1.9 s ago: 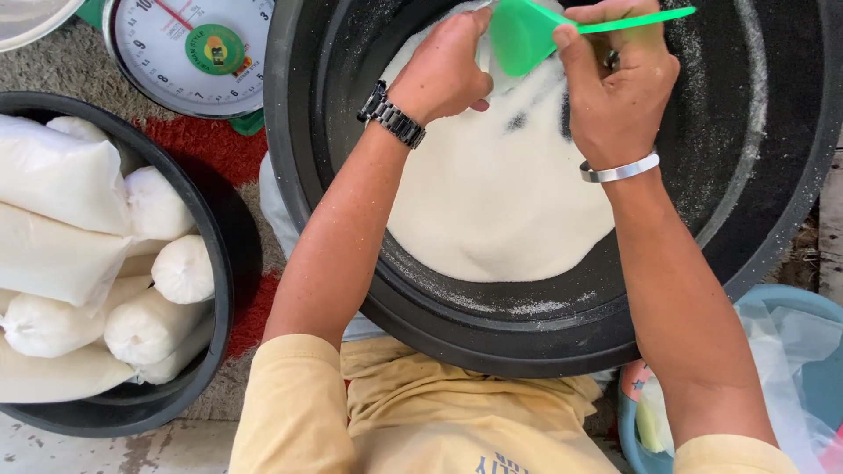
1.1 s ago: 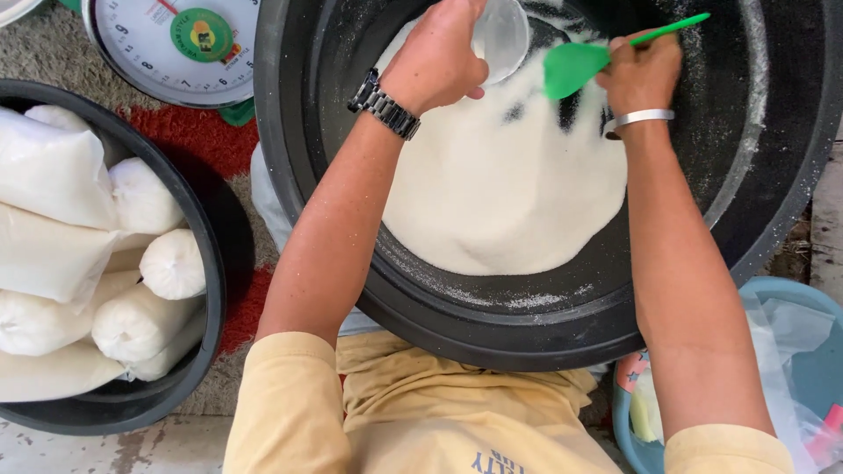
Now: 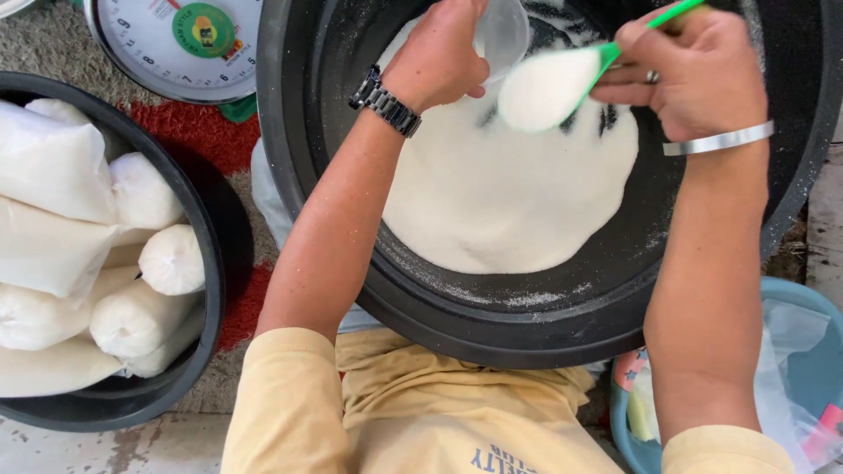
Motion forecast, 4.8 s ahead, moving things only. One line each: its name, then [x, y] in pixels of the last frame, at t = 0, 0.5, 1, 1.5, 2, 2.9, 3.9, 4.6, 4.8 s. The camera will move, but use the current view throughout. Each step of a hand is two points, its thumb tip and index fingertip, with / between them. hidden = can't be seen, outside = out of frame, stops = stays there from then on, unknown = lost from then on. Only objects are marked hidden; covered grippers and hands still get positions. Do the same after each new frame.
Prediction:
green plastic scoop: [595, 61] [591, 23] [560, 29] [560, 26] [555, 28] [551, 28] [546, 26] [543, 24] [555, 14]
clear plastic bag with sugar: [502, 36] [490, 38] [485, 38] [484, 38] [483, 37] [486, 31] [487, 34] [484, 41] [489, 42]
left hand: [468, 69]/[492, 8] [470, 73]/[500, 7] [471, 80]/[490, 15] [471, 75]/[492, 20] [469, 76]/[498, 9] [472, 74]/[498, 6] [473, 77]/[498, 4] [475, 77]/[502, 9] [469, 70]/outside
right hand: [627, 37]/[626, 36] outside [588, 6]/[590, 11] [586, 5]/[595, 3] [580, 9]/[589, 10] [573, 10]/[587, 10] [568, 14]/[588, 8] [557, 21]/[566, 15] [576, 12]/[589, 2]

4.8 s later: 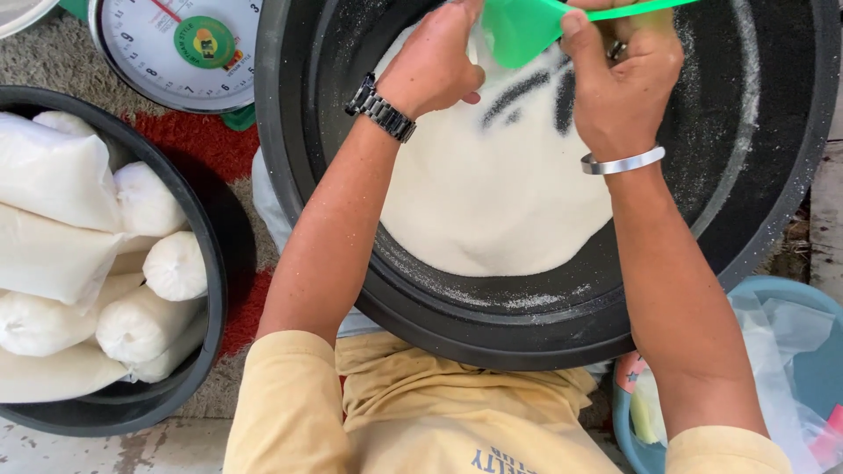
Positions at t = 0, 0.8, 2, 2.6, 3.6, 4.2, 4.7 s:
green plastic scoop: [548, 20] [589, 63] [572, 82] [573, 31] [553, 36] [549, 37] [546, 38]
left hand: [465, 75]/outside [463, 75]/[483, 26] [462, 75]/[486, 5] stops
right hand: [568, 18]/[581, 8] [610, 46]/[620, 42] [598, 56]/[595, 53] [614, 12]/[614, 19] [576, 21]/[590, 21] [573, 22]/[585, 26] [571, 25]/[586, 24]

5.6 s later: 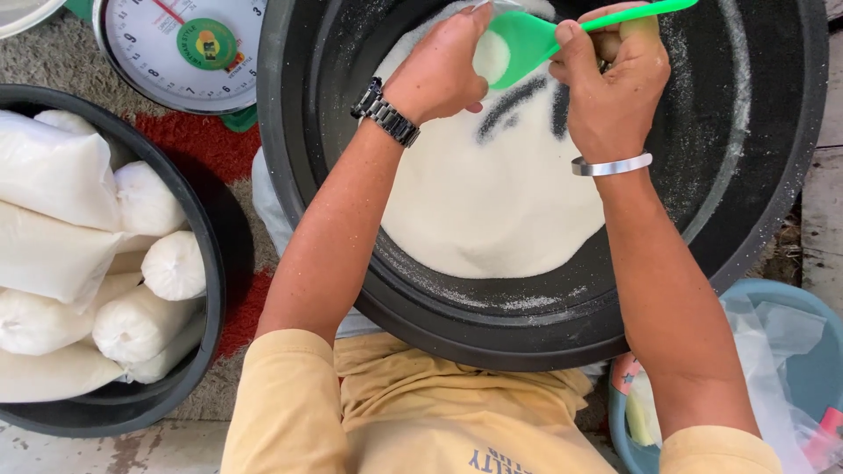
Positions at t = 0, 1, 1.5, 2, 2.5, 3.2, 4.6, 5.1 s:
green plastic scoop: [544, 38] [564, 20] [607, 47] [485, 138] [493, 137] [588, 29] [558, 35] [556, 34]
left hand: [467, 89]/[485, 8] [469, 81]/[483, 3] [481, 82]/outside [475, 75]/[486, 23] [472, 73]/[482, 20] [473, 75]/[483, 16] stops
right hand: [563, 28]/[583, 28] [588, 16]/[602, 11] [631, 33]/[644, 28] [493, 134]/[497, 125] [502, 120]/[504, 119] [627, 3]/[619, 11] [579, 19]/[589, 19] [578, 20]/[588, 20]

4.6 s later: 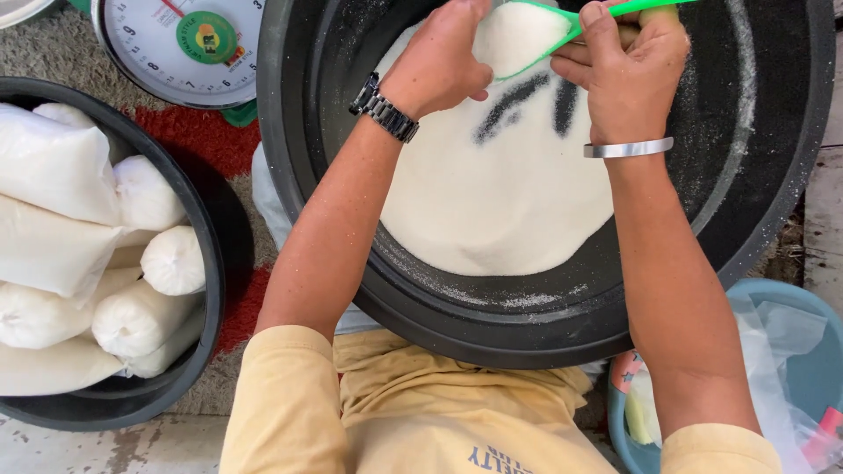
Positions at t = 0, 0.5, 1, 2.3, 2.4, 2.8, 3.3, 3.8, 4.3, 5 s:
green plastic scoop: [564, 28] [562, 27] [560, 27] [559, 25] [563, 22] [567, 25] [568, 26] [561, 26] [552, 25] [559, 76]
clear plastic bag with sugar: [483, 36] [486, 31] [488, 26] [488, 20] [489, 16] [498, 19] [500, 22] [496, 20] [494, 23] [503, 34]
left hand: [475, 78]/[497, 8] [476, 76]/[492, 8] [479, 76]/[494, 10] [474, 77]/outside [478, 77]/outside [496, 83]/outside [497, 87]/outside [482, 77]/outside [482, 73]/[512, 5] [481, 73]/[501, 8]
right hand: [586, 11]/[596, 11] [585, 12]/[595, 11] [584, 12]/[593, 11] [587, 10]/[593, 11] [588, 8]/[597, 9] [601, 7]/[608, 9] [602, 5]/[610, 9] [587, 16]/[599, 14] [568, 26]/[585, 16] [560, 94]/[539, 34]

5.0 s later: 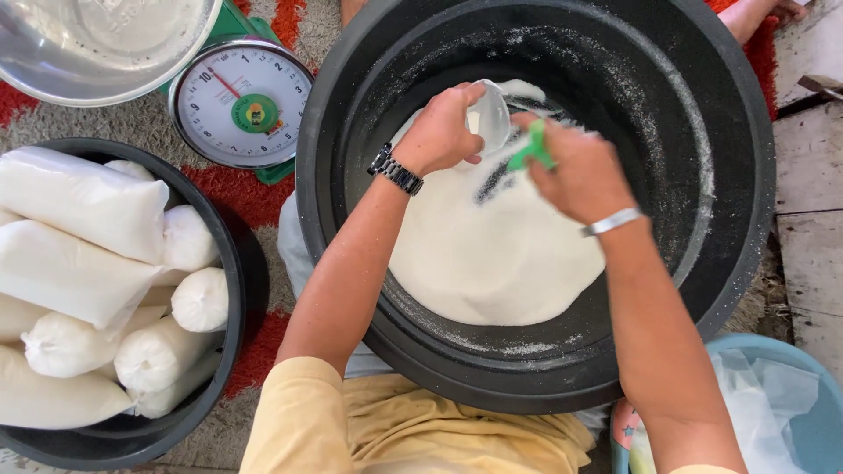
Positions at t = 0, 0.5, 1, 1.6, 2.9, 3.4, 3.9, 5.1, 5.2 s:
green plastic scoop: [533, 149] [525, 151] [579, 149] [497, 189] [549, 115] [553, 111] stops
right hand: [536, 163]/[516, 118] [531, 160]/[518, 132] [582, 134]/[590, 132] [490, 203]/[494, 203] [568, 101]/[572, 103] stops

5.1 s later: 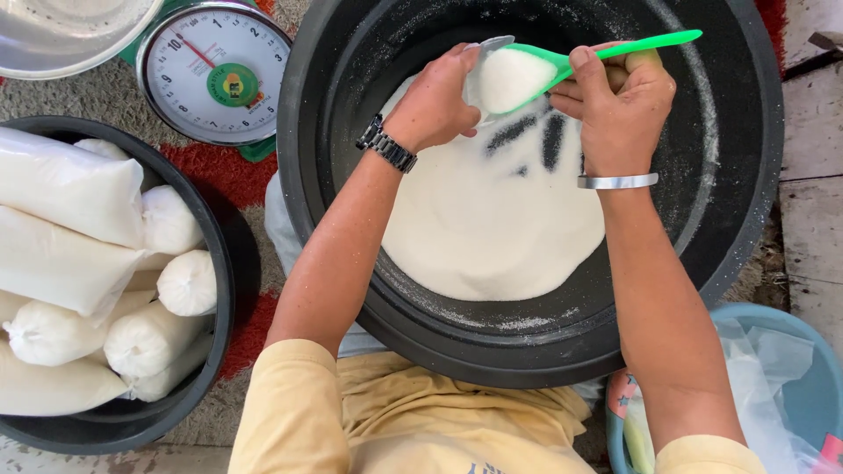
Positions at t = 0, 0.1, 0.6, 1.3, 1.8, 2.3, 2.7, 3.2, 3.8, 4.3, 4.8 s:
green plastic scoop: [557, 67] [557, 67] [555, 67] [556, 66] [554, 67] [554, 62] [553, 61] [553, 60] [548, 61] [548, 62] [618, 48]
clear plastic bag with sugar: [474, 79] [474, 79] [473, 80] [474, 82] [473, 84] [475, 84] [475, 84] [477, 87] [479, 91] [486, 93] [487, 87]
right hand: [577, 52]/[582, 57] [577, 53]/[582, 58] [576, 53]/[583, 59] [578, 52]/[583, 57] [574, 54]/[580, 55] [574, 52]/[585, 51] [573, 53]/[584, 52] [574, 54]/[586, 50] [566, 59]/[581, 50] [555, 65]/[570, 53] [646, 43]/[658, 42]

